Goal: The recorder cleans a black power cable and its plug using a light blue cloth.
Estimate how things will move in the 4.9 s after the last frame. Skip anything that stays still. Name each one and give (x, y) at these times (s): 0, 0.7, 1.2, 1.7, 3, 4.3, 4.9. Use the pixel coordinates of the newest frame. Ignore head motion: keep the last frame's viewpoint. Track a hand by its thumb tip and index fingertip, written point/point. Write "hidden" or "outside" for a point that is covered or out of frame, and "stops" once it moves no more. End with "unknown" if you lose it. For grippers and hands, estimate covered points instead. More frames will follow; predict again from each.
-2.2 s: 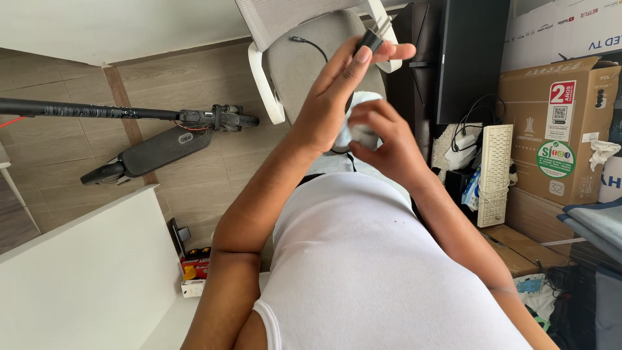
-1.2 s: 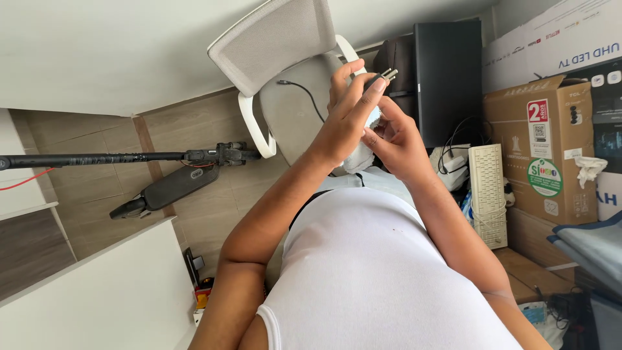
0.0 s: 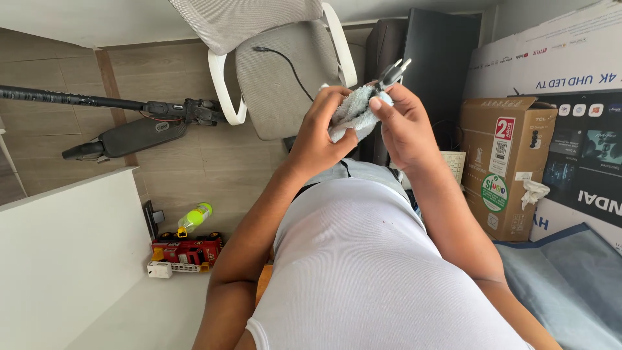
black power cable with plug: (377, 87) (382, 95) (383, 109) (385, 113) (387, 107) (399, 92) (335, 82)
light blue cloth: (356, 112) (330, 107) (335, 115) (336, 124) (343, 127) (343, 127) (354, 125)
left hand: (353, 130)/(353, 103) (374, 122)/(373, 86) (375, 134)/(366, 109) (376, 138)/(368, 112) (374, 131)/(369, 110) (370, 131)/(364, 111) (343, 98)/(353, 88)
right hand: (374, 102)/(370, 92) (378, 106)/(388, 97) (377, 122)/(379, 110) (378, 122)/(387, 108) (405, 93)/(422, 56) (462, 52)/(449, 50) (351, 125)/(361, 70)

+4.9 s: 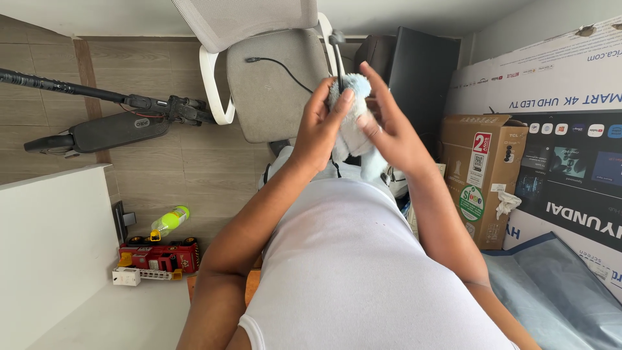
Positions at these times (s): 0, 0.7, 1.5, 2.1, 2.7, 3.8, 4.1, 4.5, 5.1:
black power cable with plug: (340, 78) (271, 87) (231, 69) (211, 86) (176, 87) (264, 101) (313, 148) (359, 177) (472, 175)
light blue cloth: (356, 122) (323, 132) (251, 110) (264, 140) (241, 78) (252, 141) (295, 181) (343, 199) (439, 208)
left hand: (347, 93)/(356, 86) (254, 53)/(275, 53) (209, 60)/(218, 56) (144, 33)/(155, 38) (177, 94)/(183, 84) (252, 109)/(272, 82) (310, 149)/(331, 124) (370, 164)/(390, 138) (483, 199)/(501, 169)
right hand: (354, 120)/(366, 68) (340, 150)/(314, 135) (253, 118)/(245, 102) (260, 155)/(259, 136) (255, 95)/(258, 66) (237, 141)/(257, 135) (280, 178)/(304, 183) (321, 196)/(346, 204) (422, 200)/(458, 197)

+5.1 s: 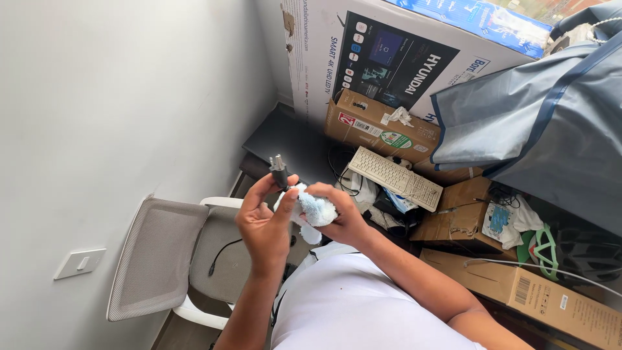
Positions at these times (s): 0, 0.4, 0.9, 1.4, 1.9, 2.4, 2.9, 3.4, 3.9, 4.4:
black power cable with plug: (287, 188) (311, 185) (315, 193) (295, 177) (307, 172) (312, 167) (283, 172) (345, 172) (366, 174) (345, 177)
light blue cloth: (311, 210) (332, 209) (347, 180) (325, 188) (336, 197) (341, 191) (350, 187) (354, 186) (369, 163) (356, 206)
left hand: (297, 191)/(283, 173) (290, 164)/(273, 141) (328, 193)/(329, 180) (320, 180)/(313, 167) (333, 178)/(329, 168) (281, 156)/(272, 140) (349, 174)/(340, 153) (340, 174)/(339, 163) (350, 179)/(350, 167) (351, 180)/(341, 173)
right hand: (302, 219)/(305, 197) (332, 214)/(333, 206) (355, 189)/(341, 172) (334, 215)/(324, 194) (332, 193)/(324, 175) (341, 182)/(337, 173) (343, 178)/(343, 171) (358, 185)/(347, 174) (395, 142)/(377, 137) (355, 190)/(347, 184)

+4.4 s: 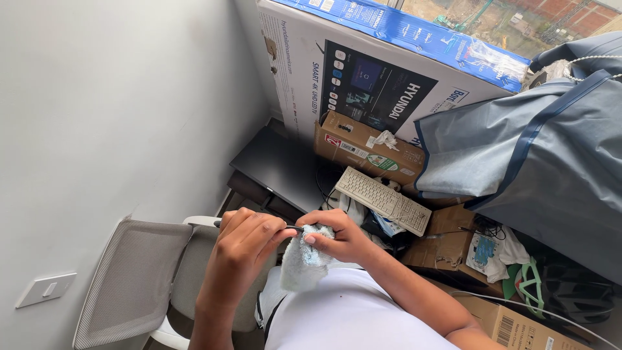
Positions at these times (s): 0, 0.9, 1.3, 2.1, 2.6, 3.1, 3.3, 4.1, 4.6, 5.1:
black power cable with plug: (293, 227) (274, 222) (250, 227) (263, 219) (255, 200) (310, 222) (306, 221) (314, 223) (316, 230) (311, 229)
light blue cloth: (306, 257) (294, 261) (300, 262) (297, 246) (317, 236) (329, 237) (331, 235) (334, 238) (331, 230) (329, 238)
left hand: (293, 235)/(281, 229) (264, 211)/(268, 209) (210, 209)/(221, 183) (253, 215)/(241, 193) (302, 218)/(300, 207) (303, 223)/(296, 220) (295, 220)/(290, 219) (304, 228)/(298, 223) (309, 237)/(312, 225) (304, 235)/(300, 224)
right hand: (306, 239)/(299, 231) (290, 241)/(287, 246) (290, 246)/(291, 249) (291, 234)/(288, 229) (305, 221)/(306, 218) (316, 230)/(316, 221) (317, 229)/(319, 220) (325, 227)/(325, 223) (321, 243)/(327, 216) (324, 239)/(325, 224)

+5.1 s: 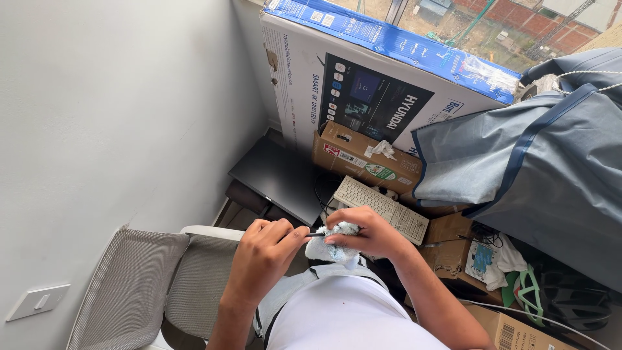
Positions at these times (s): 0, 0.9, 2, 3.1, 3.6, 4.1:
black power cable with plug: (315, 234) (303, 233) (300, 238) (279, 228) (280, 214) (288, 222)
light blue cloth: (332, 244) (309, 212) (322, 213) (312, 207) (312, 204) (309, 196)
left hand: (308, 240)/(305, 229) (303, 237)/(300, 230) (301, 243)/(296, 238) (291, 227)/(290, 222) (271, 222)/(270, 218) (290, 226)/(287, 223)
right hand: (327, 245)/(328, 230) (316, 242)/(318, 227) (321, 232)/(325, 216) (307, 242)/(305, 230) (319, 221)/(316, 212) (316, 228)/(318, 214)

